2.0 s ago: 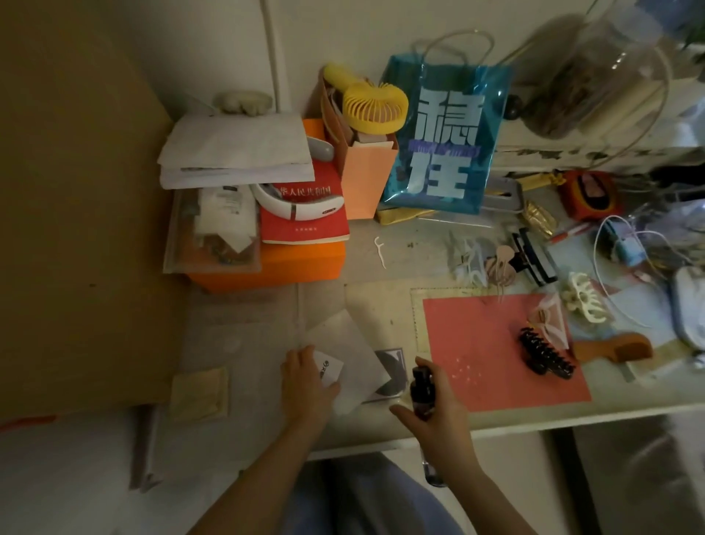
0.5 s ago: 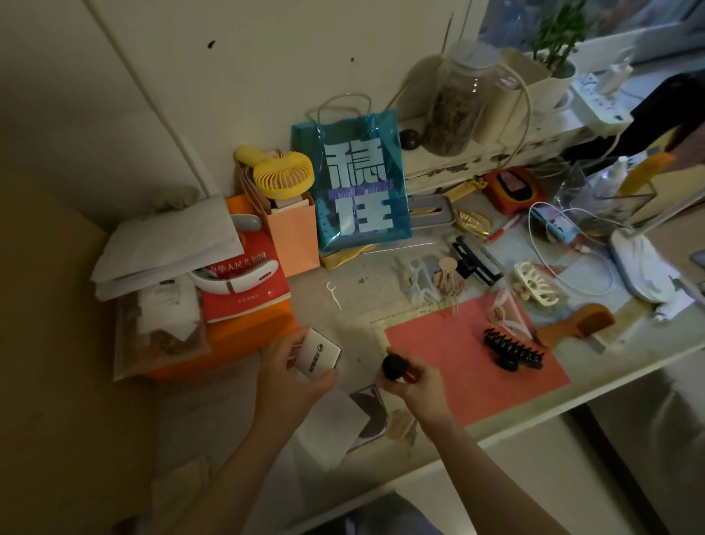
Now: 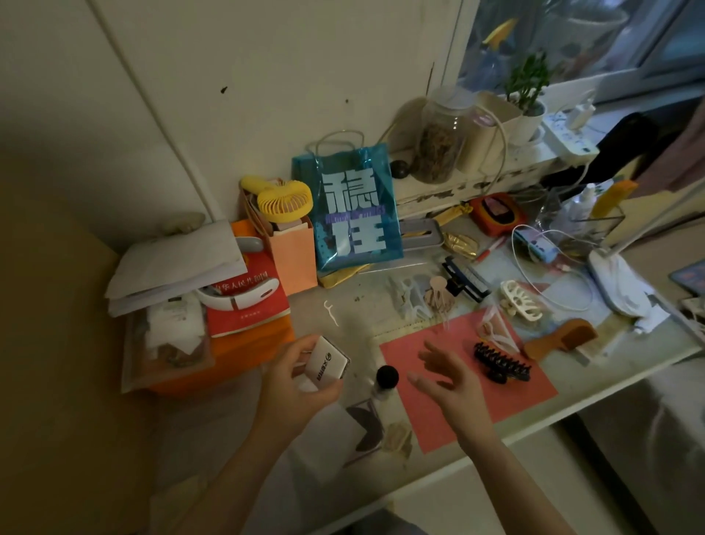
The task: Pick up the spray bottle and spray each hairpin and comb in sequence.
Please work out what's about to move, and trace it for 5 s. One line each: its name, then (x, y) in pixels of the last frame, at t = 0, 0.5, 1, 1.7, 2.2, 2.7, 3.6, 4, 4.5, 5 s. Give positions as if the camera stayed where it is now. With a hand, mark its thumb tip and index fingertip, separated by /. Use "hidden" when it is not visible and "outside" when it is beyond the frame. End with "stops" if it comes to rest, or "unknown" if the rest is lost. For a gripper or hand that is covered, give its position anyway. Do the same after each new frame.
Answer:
small folding compact mirror: (326, 363) (361, 369) (373, 367) (369, 360) (383, 354) (392, 357) (345, 376) (318, 391) (323, 370) (327, 308)
clear spray bottle with black nozzle: (383, 383) (383, 383) (383, 383) (383, 383) (383, 383) (383, 383) (383, 383) (388, 380) (416, 364) (502, 341)
left hand: (341, 380)/(323, 337) (381, 406)/(369, 334) (377, 357)/(365, 315) (364, 359)/(362, 323) (355, 371)/(350, 320) (360, 370)/(351, 327) (336, 409)/(311, 354) (309, 430)/(288, 373) (317, 397)/(292, 342) (308, 344)/(288, 281)
right hand: (407, 375)/(420, 340) (368, 352)/(343, 371) (372, 373)/(359, 349) (375, 382)/(370, 336) (404, 386)/(391, 314) (430, 391)/(416, 320) (398, 387)/(416, 336) (382, 393)/(383, 361) (421, 351)/(418, 310) (486, 307)/(465, 220)

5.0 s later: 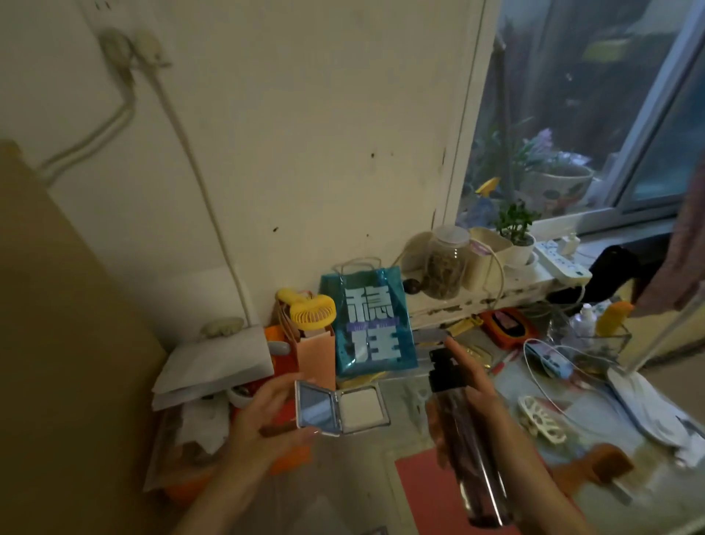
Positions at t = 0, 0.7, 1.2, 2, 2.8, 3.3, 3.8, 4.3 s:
small folding compact mirror: (339, 409) (298, 175) (291, 88) (307, 136) (313, 202) (323, 290) (319, 401) (326, 447)
clear spray bottle with black nozzle: (468, 439) (389, 178) (401, 26) (420, 151) (451, 265) (420, 373) (419, 447) (417, 460)
left hand: (321, 443)/(309, 384) (276, 225)/(243, 137) (268, 155)/(233, 28) (290, 193)/(262, 88) (290, 245)/(272, 162) (307, 319)/(293, 260) (305, 426)/(292, 378) (320, 473)/(300, 427)
right hand: (451, 408)/(442, 341) (338, 240)/(352, 71) (358, 121)/outside (376, 202)/(383, 46) (401, 282)/(435, 198) (410, 368)/(415, 333) (413, 460)/(415, 428) (408, 473)/(416, 442)

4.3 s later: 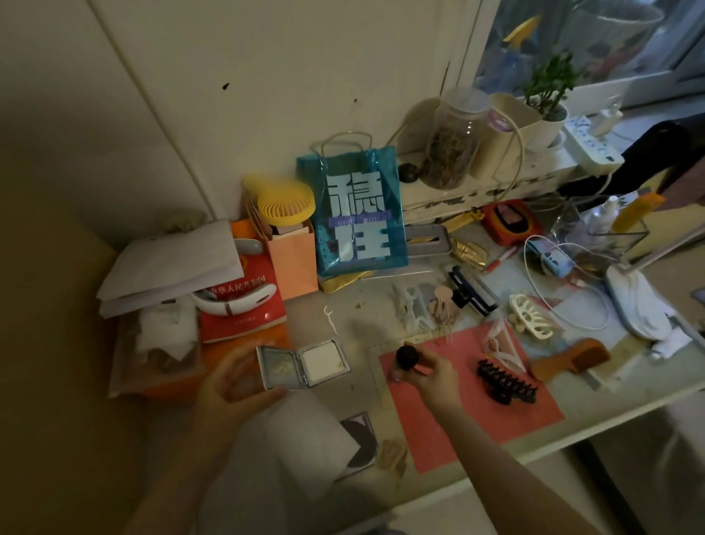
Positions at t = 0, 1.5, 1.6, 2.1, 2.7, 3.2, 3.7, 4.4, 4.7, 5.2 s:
small folding compact mirror: (302, 366) (322, 436) (325, 437) (348, 433) (419, 415) (444, 403) (444, 407) stops
left hand: (292, 400)/(272, 343) (292, 478)/(288, 414) (298, 472)/(293, 414) (330, 458)/(323, 414) (415, 432)/(401, 395) (436, 426)/(415, 388) (435, 432)/(408, 389) (417, 432)/(372, 397) (344, 464)/(303, 445) (215, 465)/(174, 442)
right hand: (393, 375)/(403, 346) (351, 470)/(347, 410) (348, 465)/(343, 411) (361, 450)/(363, 410) (441, 441)/(440, 393) (469, 423)/(458, 380) (477, 436)/(463, 383) (465, 442)/(453, 397) (432, 471)/(407, 426) (316, 455)/(307, 411)

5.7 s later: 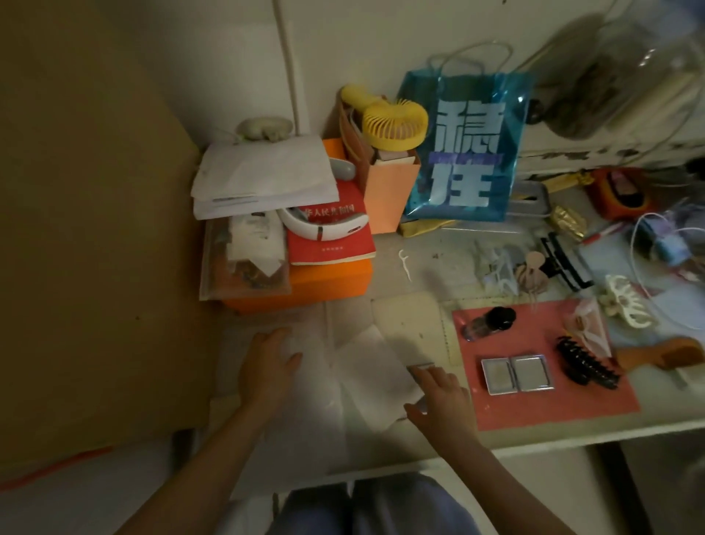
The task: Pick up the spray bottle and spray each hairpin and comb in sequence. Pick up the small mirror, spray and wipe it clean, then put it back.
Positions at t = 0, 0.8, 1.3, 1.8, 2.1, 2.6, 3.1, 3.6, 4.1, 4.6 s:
clear spray bottle with black nozzle: (489, 323) (490, 326) (505, 321) (566, 291) (586, 292) (602, 293) (536, 302) (444, 325) (284, 351) (251, 347)
clear plastic bottle cap: hidden (471, 309) (502, 290) (581, 257) (618, 251) (686, 251) (570, 277) (451, 316) (275, 346) (243, 341)
left hand: (299, 352)/(288, 329) (486, 315)/(483, 282) (519, 298)/(514, 271) (590, 274)/(595, 226) (631, 274)/(637, 205) (692, 284)/outside (581, 300)/(587, 251) (471, 332)/(462, 299) (292, 357)/(272, 331) (260, 352)/(236, 327)
right hand: (403, 409)/(408, 370) (492, 341)/(504, 312) (504, 331)/(504, 312) (571, 313)/(559, 269) (592, 317)/(587, 262) (605, 321)/(611, 253) (522, 322)/(536, 286) (439, 342)/(444, 327) (279, 371)/(280, 351) (248, 356)/(247, 338)

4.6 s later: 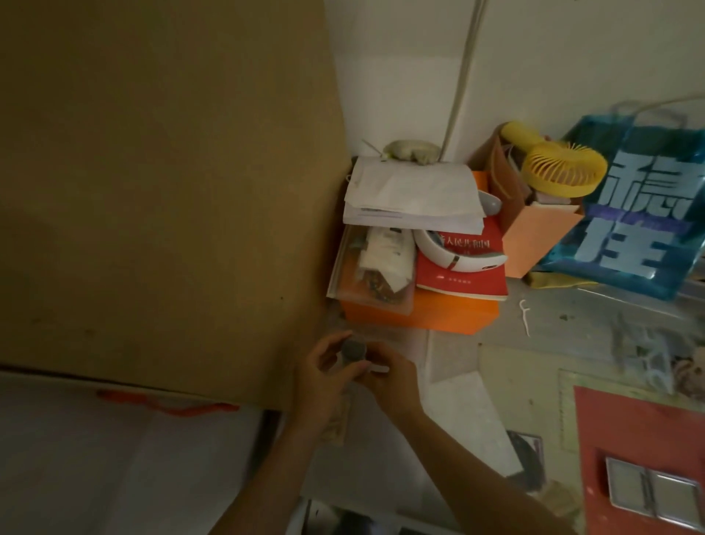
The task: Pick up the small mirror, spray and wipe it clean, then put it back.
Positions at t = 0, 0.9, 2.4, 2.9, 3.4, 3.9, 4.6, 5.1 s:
small folding compact mirror: (652, 493) (652, 493) (652, 493) (652, 493) (652, 493) (672, 499) outside outside
beige wiping cloth: (335, 421) (320, 420) outside outside outside outside outside hidden
left hand: (366, 366)/(353, 335) (337, 459)/(325, 426) outside outside outside/(635, 443) (658, 523)/(647, 464) outside outside
right hand: (352, 365)/(354, 348) (393, 440)/(397, 411) outside outside outside outside outside unknown

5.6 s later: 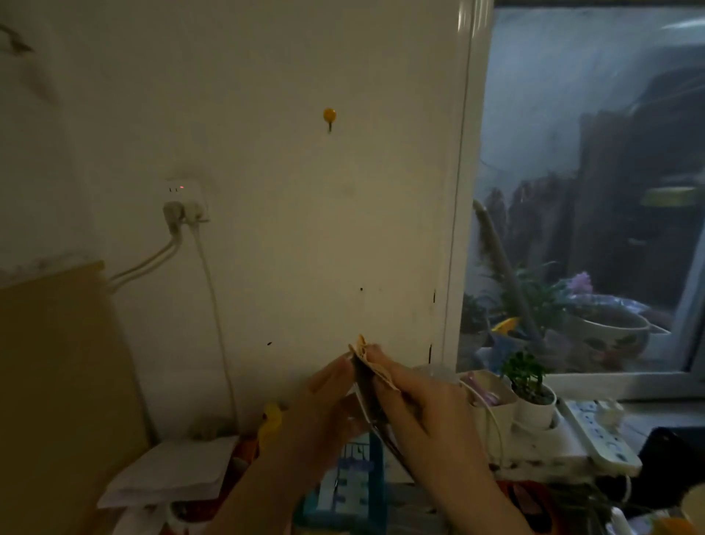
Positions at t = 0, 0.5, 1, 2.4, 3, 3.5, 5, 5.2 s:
small folding compact mirror: (374, 410) (366, 380) (380, 392) (377, 434) (390, 442) (403, 443) (418, 500) (405, 505)
beige wiping cloth: (372, 364) (388, 379) (444, 407) (411, 456) (419, 459) (426, 461) (486, 468) (443, 496)
left hand: (362, 382)/(391, 367) (371, 337)/(383, 348) (360, 367)/(377, 342) (358, 412)/(376, 403) (387, 410)/(383, 382) (409, 446)/(406, 397) (386, 498)/(405, 491) (388, 501)/(407, 487)
right hand: (379, 371)/(355, 338) (388, 397)/(365, 356) (468, 410)/(436, 410) (423, 486)/(396, 445) (434, 490)/(414, 448) (429, 493)/(415, 464) (483, 478)/(473, 449) (439, 532)/(429, 478)

